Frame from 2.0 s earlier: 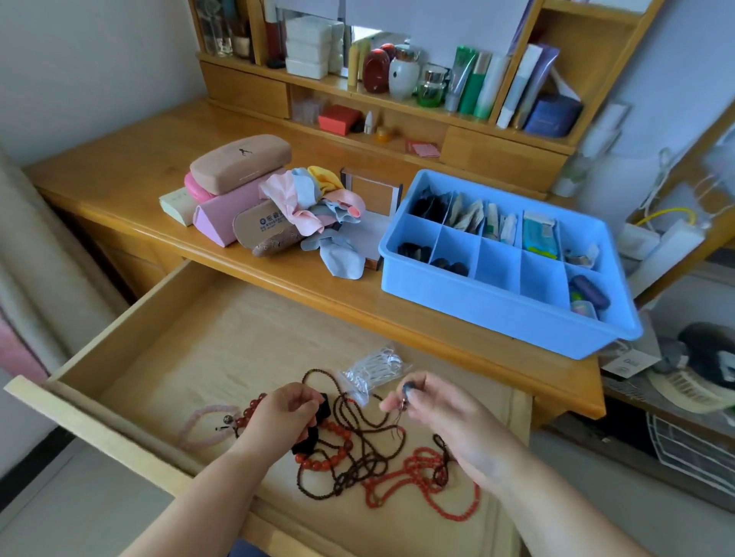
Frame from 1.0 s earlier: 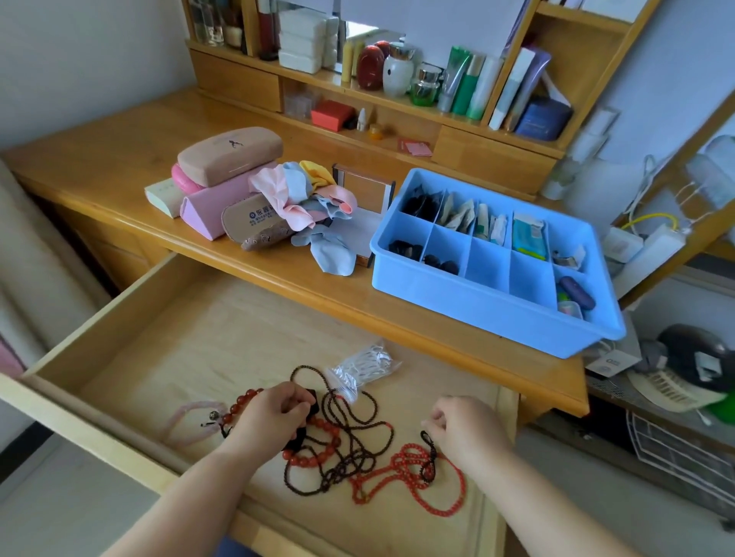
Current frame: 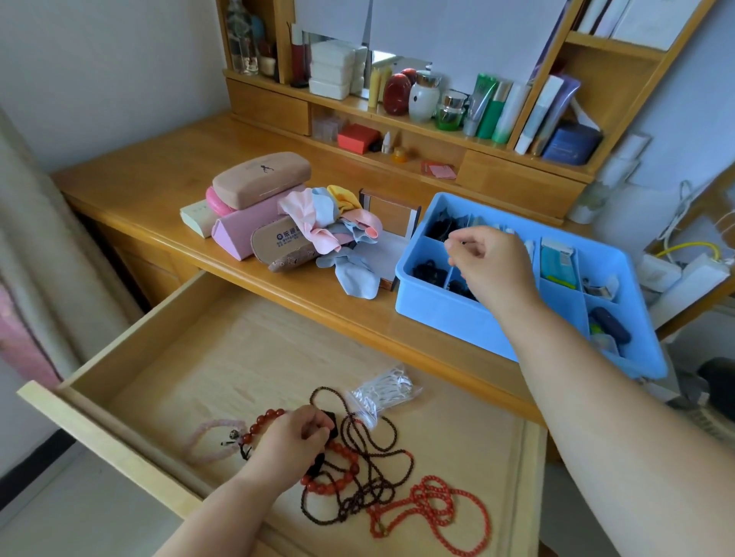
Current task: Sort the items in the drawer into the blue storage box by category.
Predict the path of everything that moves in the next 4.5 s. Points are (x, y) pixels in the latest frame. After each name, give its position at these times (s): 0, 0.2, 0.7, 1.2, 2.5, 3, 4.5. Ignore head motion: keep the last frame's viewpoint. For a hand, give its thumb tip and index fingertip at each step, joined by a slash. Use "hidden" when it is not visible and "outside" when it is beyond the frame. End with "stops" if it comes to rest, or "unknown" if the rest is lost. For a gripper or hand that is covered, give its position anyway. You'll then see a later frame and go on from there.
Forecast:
clear bag of floss picks: (384, 393) (384, 393) (379, 392) (470, 304) (506, 295) stops
black scrunchie: (324, 442) (324, 440) (305, 409) (303, 408) (312, 418) (413, 392) (428, 272)
orange-red bead bracelet: (331, 469) (331, 469) (331, 469) (331, 469) (331, 469) (331, 469) (346, 446)
red bead necklace: (432, 511) (432, 511) (432, 511) (432, 511) (432, 511) (432, 511) (411, 521)
left hand: (323, 428)/(331, 430) (323, 430)/(335, 428) (321, 442)/(315, 402) (324, 437)/(317, 398) (294, 431)/(307, 418) (351, 407)/(355, 402) (341, 443)/(340, 448)
right hand: (451, 239)/(445, 241) (426, 328)/(426, 340) (410, 409)/(385, 391) (489, 339)/(490, 310) (450, 387)/(442, 390) (425, 377)/(416, 356) (437, 510)/(430, 507)

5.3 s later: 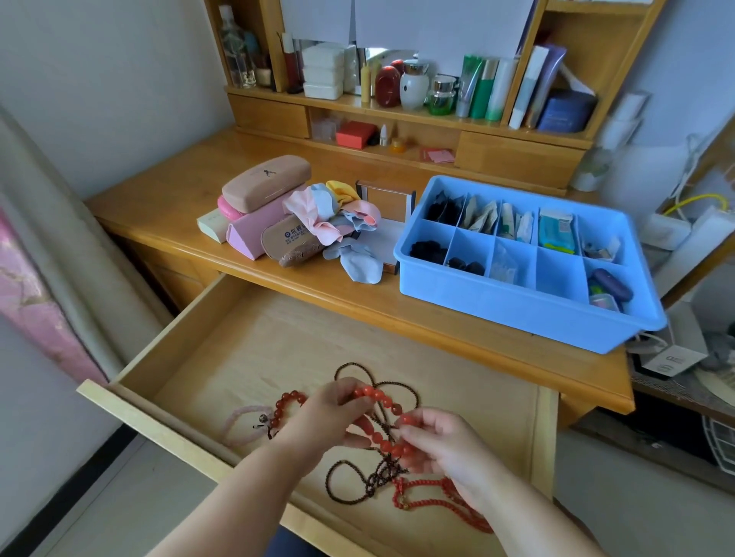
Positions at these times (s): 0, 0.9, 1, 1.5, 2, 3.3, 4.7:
orange-red bead bracelet: (382, 421) (296, 371) stops
long dark bead necklace: (370, 459) (366, 422) (369, 423) (428, 432) (616, 486) (414, 373) (501, 478)
dark bead necklace with red accents: (365, 479) (375, 466) (377, 463) (399, 432) (463, 470) (423, 466) (423, 466)
left hand: (370, 400)/(379, 404) (330, 388)/(339, 386) (377, 442)/(376, 437) (409, 378)/(410, 391) (438, 293)/(463, 314) (250, 217)/(258, 237) (485, 374)/(469, 395)
right hand: (399, 432)/(393, 430) (405, 462)/(404, 463) (407, 454)/(407, 456) (438, 395)/(429, 411) (450, 350)/(448, 353) (520, 369)/(517, 387) (484, 365)/(470, 398)

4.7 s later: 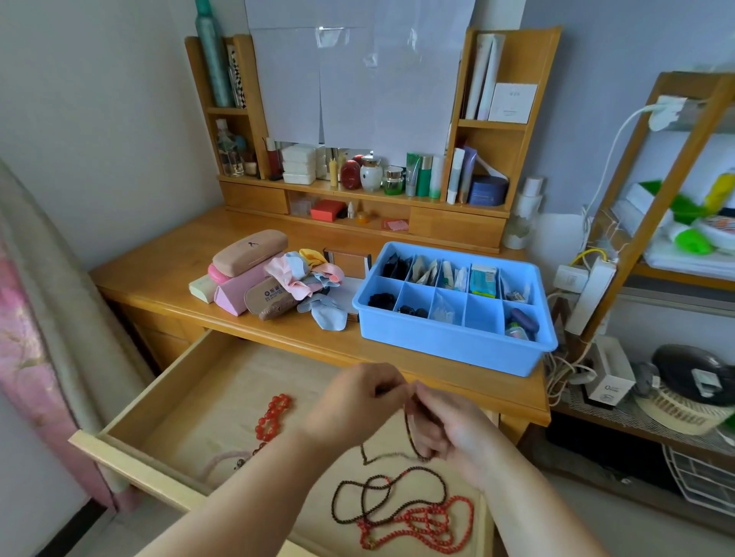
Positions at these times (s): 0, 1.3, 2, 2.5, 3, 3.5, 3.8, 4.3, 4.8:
long dark bead necklace: (396, 431) (415, 415) (411, 422) (411, 405) (487, 296) (486, 328) (477, 326) stops
dark bead necklace with red accents: (388, 496) (388, 496) (388, 496) (388, 496) (388, 496) (388, 496) (392, 494) (378, 450) (346, 408)
left hand: (415, 387)/(405, 406) (352, 392)/(345, 398) (416, 404)/(426, 392) (396, 409)/(388, 397) (343, 448)/(344, 437) (337, 460)/(343, 449) (343, 470)/(355, 462) (357, 388)/(357, 407) (274, 363)/(280, 369)
right hand: (412, 379)/(405, 407) (453, 375)/(449, 392) (416, 397)/(401, 399) (425, 399)/(420, 393) (489, 289)/(484, 283) (480, 320)/(468, 328) (442, 347)/(437, 350) (390, 434)/(385, 435) (423, 419)/(429, 439)

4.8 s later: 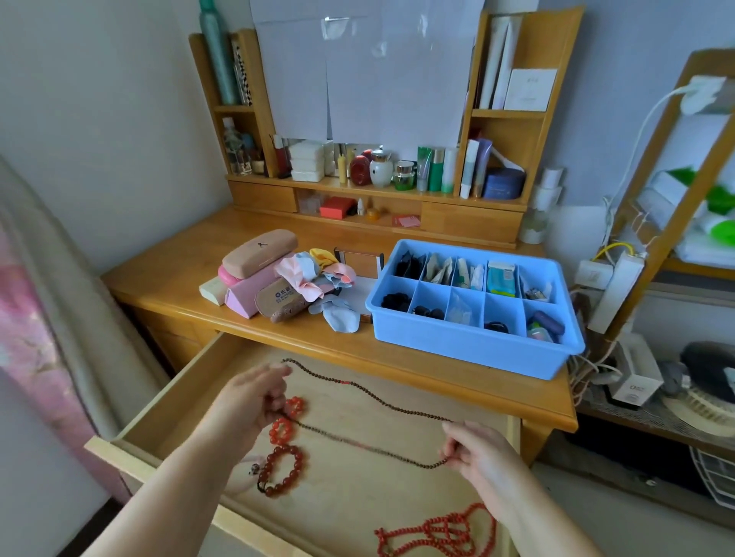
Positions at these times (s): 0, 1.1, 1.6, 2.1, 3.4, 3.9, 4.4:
dark bead necklace with red accents: (362, 416) (425, 408) (403, 430) (415, 451) (499, 312) (493, 325) (493, 325)
red bead necklace: (440, 534) (440, 534) (440, 534) (440, 534) (440, 534) (453, 531) (425, 461)
left hand: (286, 369)/(292, 375) (412, 429)/(410, 445) (347, 398)/(345, 410) (409, 410)/(413, 397) (349, 442)/(349, 426) (415, 527)/(411, 504) (384, 399)/(375, 423)
right hand: (441, 427)/(449, 448) (432, 388)/(408, 396) (436, 400)/(443, 423) (405, 431)/(408, 441) (502, 311)/(498, 305) (448, 426)/(445, 429) (449, 443)/(446, 449)

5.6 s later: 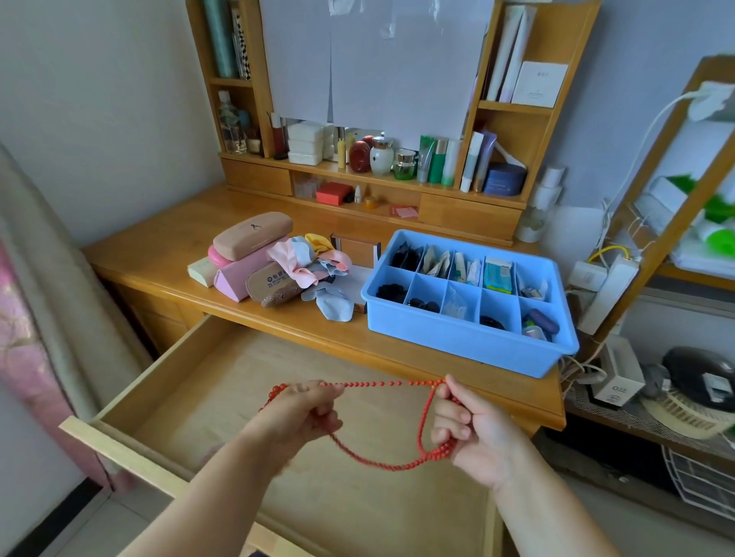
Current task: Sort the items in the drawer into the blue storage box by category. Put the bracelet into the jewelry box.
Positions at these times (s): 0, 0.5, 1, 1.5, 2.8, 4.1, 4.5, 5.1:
dark red bead bracelet: (261, 454) (261, 454) (261, 454) (261, 454) (261, 454) (273, 416) (282, 428) (281, 422)
red bead necklace: (396, 423) (423, 408) (400, 407) (404, 433) (505, 290) (487, 290) stops
blue divided storage box: (467, 301) (467, 301) (467, 301) (467, 301) (467, 301) (467, 301) (468, 298) (470, 273)
left hand: (346, 390)/(324, 400) (411, 427)/(411, 433) (336, 392)/(330, 408) (406, 399)/(409, 374) (320, 446)/(326, 430) (261, 412)/(262, 394) (282, 420)/(281, 402) (348, 316)/(355, 299)
right hand: (442, 376)/(442, 394) (427, 374)/(404, 382) (444, 377)/(440, 386) (405, 385)/(384, 418) (502, 286)/(494, 276) (408, 447)/(400, 441) (455, 333)/(455, 311) (458, 301)/(457, 278)

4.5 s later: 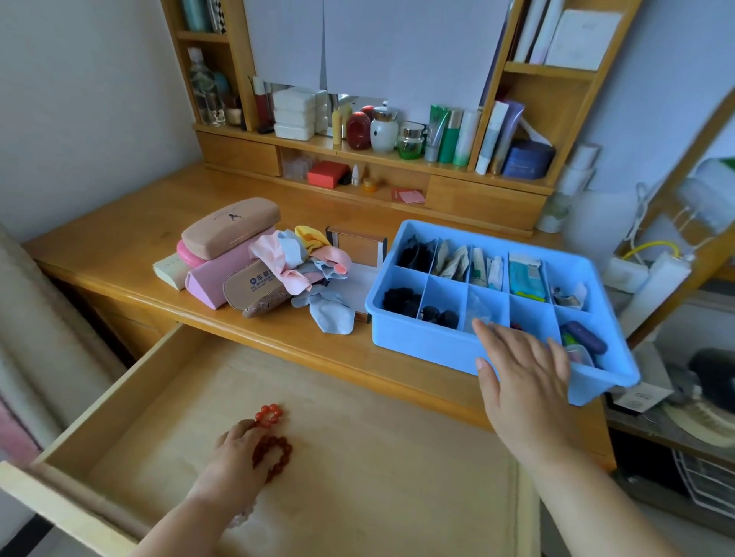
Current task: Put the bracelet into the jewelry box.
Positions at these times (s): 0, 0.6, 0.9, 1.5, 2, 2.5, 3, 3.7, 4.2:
orange-red bead bracelet: (269, 416) (269, 416) (269, 416) (269, 416) (269, 416) (269, 416) (269, 416) (268, 413) (366, 460)
blue divided storage box: (496, 309) (494, 274) stops
wooden jewelry box with white lining: (355, 273) (355, 273) (356, 275) (346, 265) (380, 271) (443, 358) (445, 361) (407, 406) (398, 458)
bunch of pastel cleaning cloths: (300, 257) (300, 257) (300, 257) (293, 267) (284, 259) (291, 259) stops
light blue cleaning cloth: (328, 311) (328, 311) (328, 311) (324, 301) (320, 292) (319, 306) stops
left hand: (271, 447)/(270, 423) (349, 332)/(357, 310) (356, 305)/(359, 305) (339, 314)/(346, 309) (310, 291)/(331, 280) (402, 352)/(405, 341) (410, 404)/(415, 404) (260, 422)/(253, 425) (355, 415)/(372, 435)
right hand: (485, 358)/(481, 327) (481, 311)/(479, 282) (443, 361)/(447, 328) (336, 275)/(355, 279) (396, 306)/(393, 305) (462, 392)/(462, 375) (476, 369)/(462, 369) (446, 378)/(377, 391) (436, 428)/(370, 445)

